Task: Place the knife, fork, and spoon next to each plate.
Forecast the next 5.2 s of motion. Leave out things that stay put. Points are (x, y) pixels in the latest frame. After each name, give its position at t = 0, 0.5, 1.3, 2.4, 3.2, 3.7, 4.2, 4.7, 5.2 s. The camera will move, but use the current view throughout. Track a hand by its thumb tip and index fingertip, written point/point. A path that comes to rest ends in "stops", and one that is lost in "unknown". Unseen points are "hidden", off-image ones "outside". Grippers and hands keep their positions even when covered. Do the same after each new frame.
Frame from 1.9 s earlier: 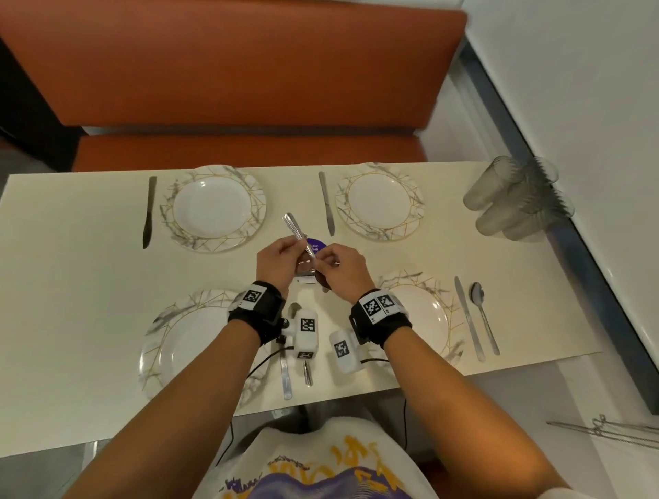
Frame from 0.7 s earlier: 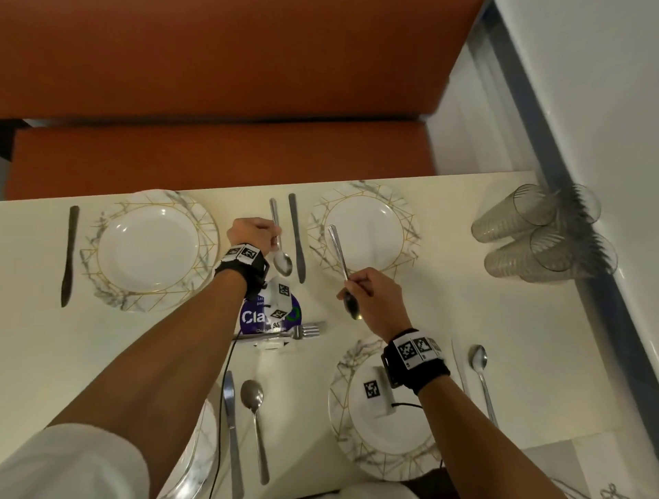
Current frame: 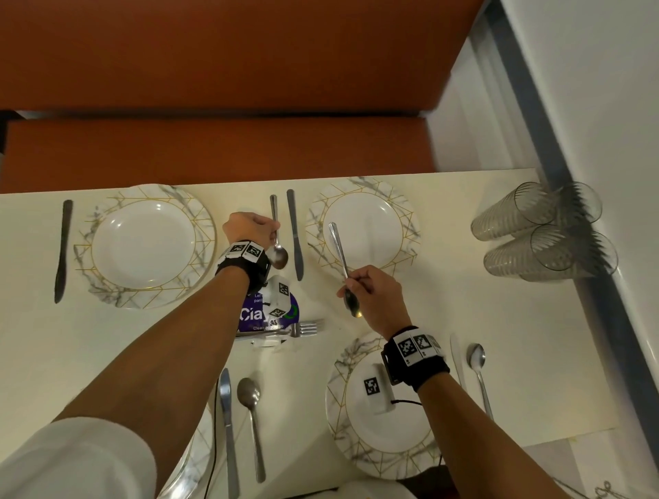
metal spoon: (344, 269) (317, 262) (75, 270) (53, 243) (39, 246) stops
left hand: (279, 222)/(276, 226) (249, 235)/(254, 254) (58, 284)/(65, 282) (37, 254)/(37, 254) (17, 247)/(20, 250) (149, 284)/(153, 287) (263, 331)/(270, 323) (272, 323)/(279, 321) (220, 322)/(231, 326)
right hand: (351, 278)/(350, 281) (322, 273)/(321, 277) (78, 311)/(78, 306) (124, 299)/(113, 295) (147, 306)/(137, 303) (256, 319)/(252, 314) (313, 327)/(321, 321) (310, 313)/(310, 312) (238, 297)/(249, 295)

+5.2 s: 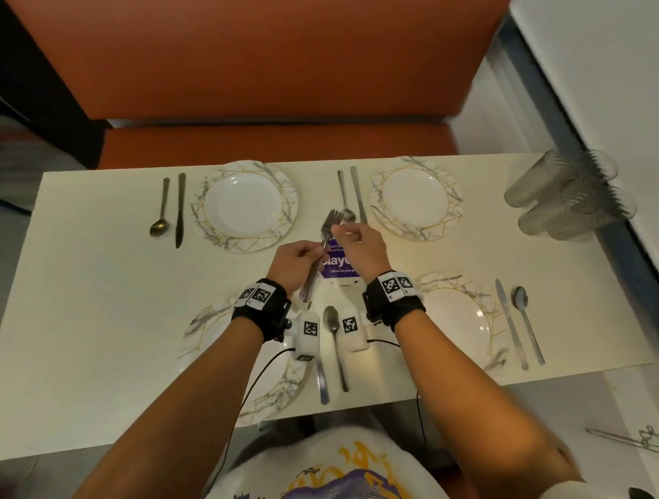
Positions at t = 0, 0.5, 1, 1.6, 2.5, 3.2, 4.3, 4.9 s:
metal fork: hidden hidden (152, 337) (164, 361) hidden (163, 363) stops
metal fork: hidden hidden (203, 319) (219, 327) (239, 327) (351, 302) (419, 304) (419, 310)
left hand: (318, 249)/(325, 253) (210, 303)/(213, 304) (156, 332)/(156, 334) (165, 357)/(162, 359) (164, 313)/(164, 328) (343, 299)/(342, 293) (377, 334)/(378, 336) (379, 305)/(375, 326)
right hand: (335, 225)/(339, 229) (209, 291)/(213, 307) (197, 304)/(205, 315) (213, 312)/(223, 323) (233, 312)/(245, 326) (349, 284)/(351, 292) (415, 289)/(416, 299) (417, 295)/(417, 302)

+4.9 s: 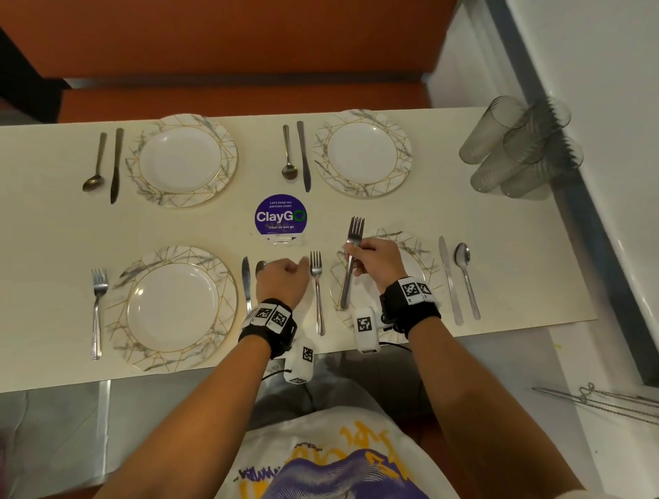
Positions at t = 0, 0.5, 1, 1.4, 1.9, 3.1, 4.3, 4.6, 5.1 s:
metal fork: hidden hidden hidden hidden (391, 152) (419, 144) stops
metal fork: (350, 262) (333, 234) (292, 206) (329, 198) (370, 160) (362, 172) (260, 177) (232, 172) (250, 158)
left hand: (307, 257)/(305, 278) (323, 250)/(320, 251) (281, 196)/(279, 202) (328, 205)/(327, 198) (373, 157)/(368, 159) (365, 171)/(362, 170) (256, 179)/(260, 184) (216, 176)/(220, 182) (212, 208)/(217, 205)
right hand: (348, 247)/(349, 254) (334, 222)/(339, 227) (314, 220)/(315, 224) (336, 208)/(336, 213) (391, 163)/(392, 162) (422, 150)/(424, 154) (261, 184)/(260, 179) (231, 176)/(233, 168) (248, 161)/(250, 158)

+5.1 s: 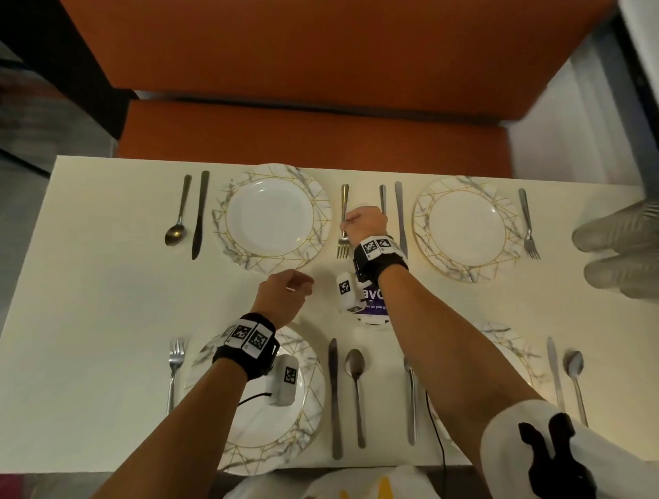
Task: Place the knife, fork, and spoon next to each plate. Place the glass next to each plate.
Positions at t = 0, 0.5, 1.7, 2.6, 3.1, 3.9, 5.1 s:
ribbed drinking glass: (621, 271) (621, 271) (621, 271) (640, 264) (643, 275) (302, 272) (208, 281)
ribbed drinking glass: outside outside outside outside outside (365, 284) (312, 300)
left hand: (307, 283)/(313, 281) (307, 287)/(312, 285) (531, 299)/(539, 302) (658, 286)/outside outside (319, 297)/(282, 248) (230, 297)/(178, 249)
right hand: (343, 225)/(344, 221) (340, 220)/(344, 217) (582, 295)/(572, 286) outside outside (366, 319)/(381, 262) (301, 344)/(313, 277)

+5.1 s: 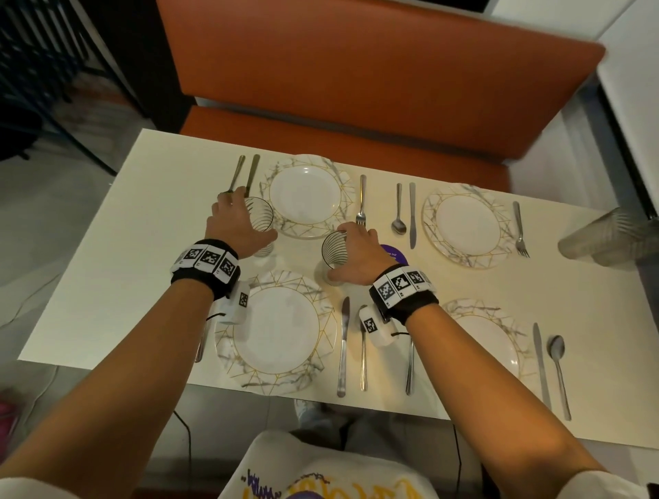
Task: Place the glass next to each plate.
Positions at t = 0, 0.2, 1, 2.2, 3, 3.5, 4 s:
ribbed drinking glass: (258, 221) (261, 223) (277, 228) stops
ribbed drinking glass: (594, 235) (594, 235) (594, 235) (579, 233) (468, 248) (449, 254) (450, 253)
ribbed drinking glass: (632, 245) (632, 245) (632, 245) (609, 245) (522, 277) (531, 288) (531, 291)
left hand: (274, 234)/(241, 192) (282, 222)/(250, 181) (563, 229)/(559, 220) (629, 244)/(605, 203) (504, 263)/(486, 220) (480, 274)/(460, 230) (479, 273)/(457, 228)
right hand: (328, 275)/(342, 229) (330, 270)/(351, 224) (580, 255)/(598, 236) (634, 251)/(653, 219) (538, 286)/(554, 250) (549, 306)/(564, 267) (547, 308)/(564, 273)

